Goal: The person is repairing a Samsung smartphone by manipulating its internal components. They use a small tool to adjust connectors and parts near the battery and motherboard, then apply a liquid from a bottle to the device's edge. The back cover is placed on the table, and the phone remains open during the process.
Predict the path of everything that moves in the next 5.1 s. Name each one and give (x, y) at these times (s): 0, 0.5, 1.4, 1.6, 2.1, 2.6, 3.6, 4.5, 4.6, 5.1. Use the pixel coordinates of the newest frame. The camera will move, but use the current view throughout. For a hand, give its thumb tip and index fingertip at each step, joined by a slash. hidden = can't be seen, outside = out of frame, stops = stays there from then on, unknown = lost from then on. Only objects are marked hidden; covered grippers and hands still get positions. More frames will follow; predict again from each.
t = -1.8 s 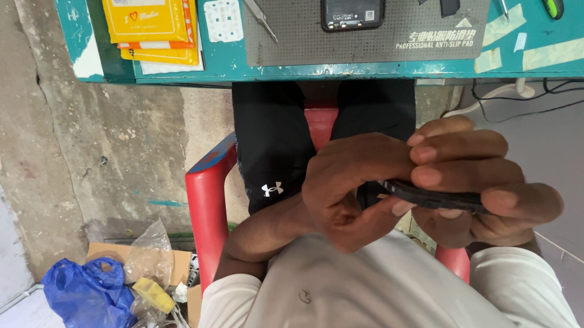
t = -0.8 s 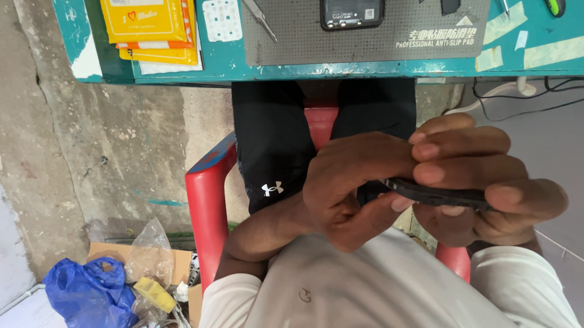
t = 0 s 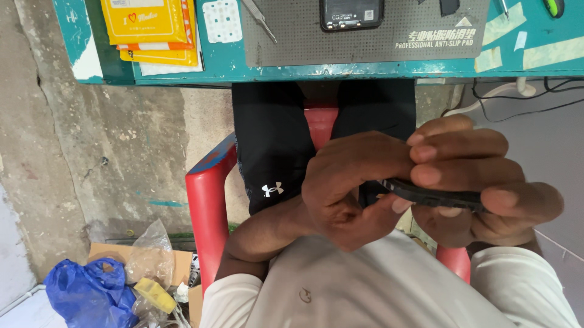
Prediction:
opened Samsung smartphone: (431, 196) (429, 198) (427, 194) (426, 194) (434, 186) (431, 166) (409, 129) (326, 65) (333, 23) (314, 24)
left hand: (405, 192)/(411, 170) (406, 192)/(413, 168) (402, 189)/(412, 162) (403, 190)/(409, 163) (406, 181)/(408, 154) (397, 173)/(400, 142) (383, 134)/(382, 121) (194, 15)/(307, 17) (189, 45)/(287, 12) (295, 37)/outside
right hand: (444, 205)/(493, 192) (436, 204)/(489, 195) (436, 199)/(489, 188) (434, 199)/(486, 188) (437, 191)/(488, 169) (441, 177)/(488, 144) (425, 129)/(452, 87) (421, 43)/(402, 48) (431, 36)/(410, 37) (363, 56)/(360, 46)

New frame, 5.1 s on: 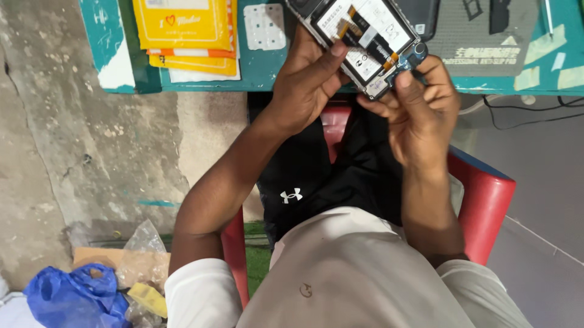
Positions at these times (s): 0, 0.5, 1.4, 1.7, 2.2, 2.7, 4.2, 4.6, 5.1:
opened Samsung smartphone: (358, 35) (359, 37) (365, 41) (363, 41) (359, 42) (357, 45) (323, 17) (323, 23) (325, 27)
dark bottle with yellow label: hidden hidden hidden hidden hidden hidden hidden (491, 59) (479, 68)
left hand: (338, 47)/(335, 4) (329, 53)/outside (359, 73)/(348, 20) (356, 60)/(348, 23) (358, 64)/(342, 10) (363, 69)/(340, 12) (345, 46)/outside (364, 60)/outside (367, 62)/outside
right hand: (408, 72)/(403, 61) (398, 75)/(392, 66) (393, 83)/(395, 81) (391, 83)/(393, 81) (391, 85)/(392, 85) (385, 88)/(387, 88) outside (452, 64)/(546, 20) (434, 80)/(514, 35)

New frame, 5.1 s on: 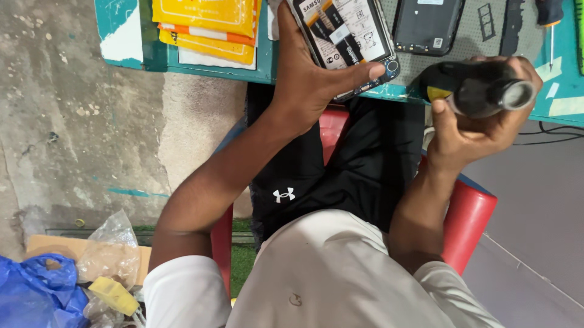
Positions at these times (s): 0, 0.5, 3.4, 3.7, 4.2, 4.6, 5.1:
opened Samsung smartphone: (339, 29) (341, 32) (331, 1) (333, 8) (346, 12) (345, 10) (341, 11)
dark bottle with yellow label: (474, 88) (442, 82) hidden hidden hidden hidden hidden
green and black brush: (580, 36) (580, 36) hidden hidden (501, 73) (480, 48) (487, 37)
left hand: (377, 70)/outside (375, 62)/(324, 1) (375, 54)/outside (376, 54)/outside (381, 59)/outside (378, 56)/outside (376, 54)/outside
right hand: (433, 95)/(507, 62) (426, 107)/(458, 63) outside outside (417, 87)/(433, 65) (407, 67)/(416, 59) (413, 57)/(416, 48)

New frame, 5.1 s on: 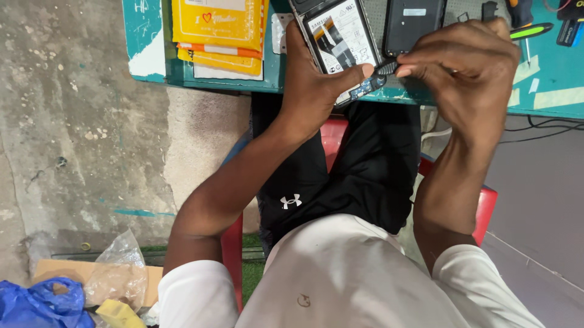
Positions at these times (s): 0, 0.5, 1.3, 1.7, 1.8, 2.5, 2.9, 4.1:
green and black brush: (464, 49) (463, 46) (470, 48) (464, 57) (463, 58) (476, 59) (411, 88) (448, 41)
right hand: (401, 70)/(404, 61) (401, 69)/(402, 65) (408, 69)/(404, 65) (413, 72)/(399, 70) (410, 76)/(398, 70) (429, 66)/(431, 57) (408, 90)/(413, 77) (411, 64)/(391, 65)

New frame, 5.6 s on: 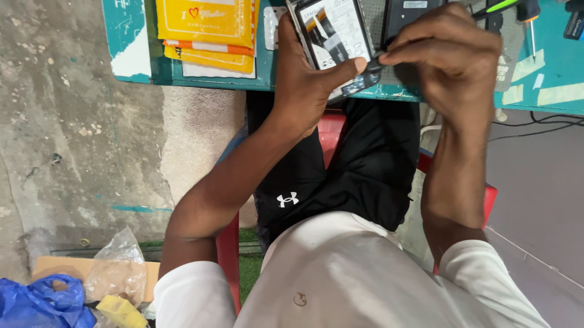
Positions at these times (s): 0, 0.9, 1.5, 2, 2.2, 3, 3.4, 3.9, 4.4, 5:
green and black brush: (452, 30) (491, 31) (438, 67) (454, 74) (455, 60) (460, 40) (452, 41) (461, 36) (461, 44) (459, 45)
left hand: (361, 64)/(324, 11) (359, 61)/(321, 7) (372, 71)/(325, 6) (366, 65)/outside (366, 64)/outside (362, 61)/outside (359, 61)/outside (358, 60)/outside stops
right hand: (410, 55)/(385, 56) (434, 50)/(424, 36) (431, 72)/(430, 56) (402, 76)/(421, 74) (394, 66)/(416, 58) (391, 53)/(407, 45) (381, 55)/(399, 47) (384, 51)/(400, 44) (380, 52)/(400, 47) (377, 55)/(396, 49)

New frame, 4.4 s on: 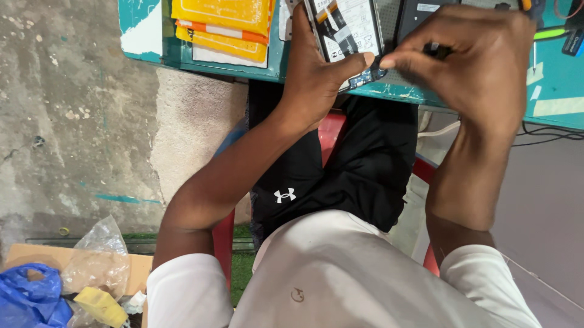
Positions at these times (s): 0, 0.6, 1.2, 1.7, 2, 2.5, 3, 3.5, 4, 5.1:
opened Samsung smartphone: (343, 24) (345, 21) (342, 19) (341, 22) (341, 23) (341, 25) (347, 28) (347, 28) (300, 35) (306, 44)
green and black brush: (471, 49) (469, 50) (476, 50) (474, 50) (487, 52) (429, 81) (452, 47) (460, 51) (410, 69) hidden
left hand: (369, 58)/outside (370, 58)/outside (370, 57)/outside (368, 59)/outside (369, 57)/(334, 0) (373, 57)/(336, 5) (372, 60)/(337, 4) (376, 63)/(343, 3) (300, 57)/(313, 7) (307, 81)/(323, 14)
right hand: (392, 54)/(411, 49) (389, 56)/(408, 51) (390, 52)/(413, 47) (386, 59)/(406, 49) (421, 55)/(439, 45) (405, 72)/(412, 72) (394, 70)/(398, 63) (414, 69)/(432, 59) (409, 71)/(413, 57) unknown

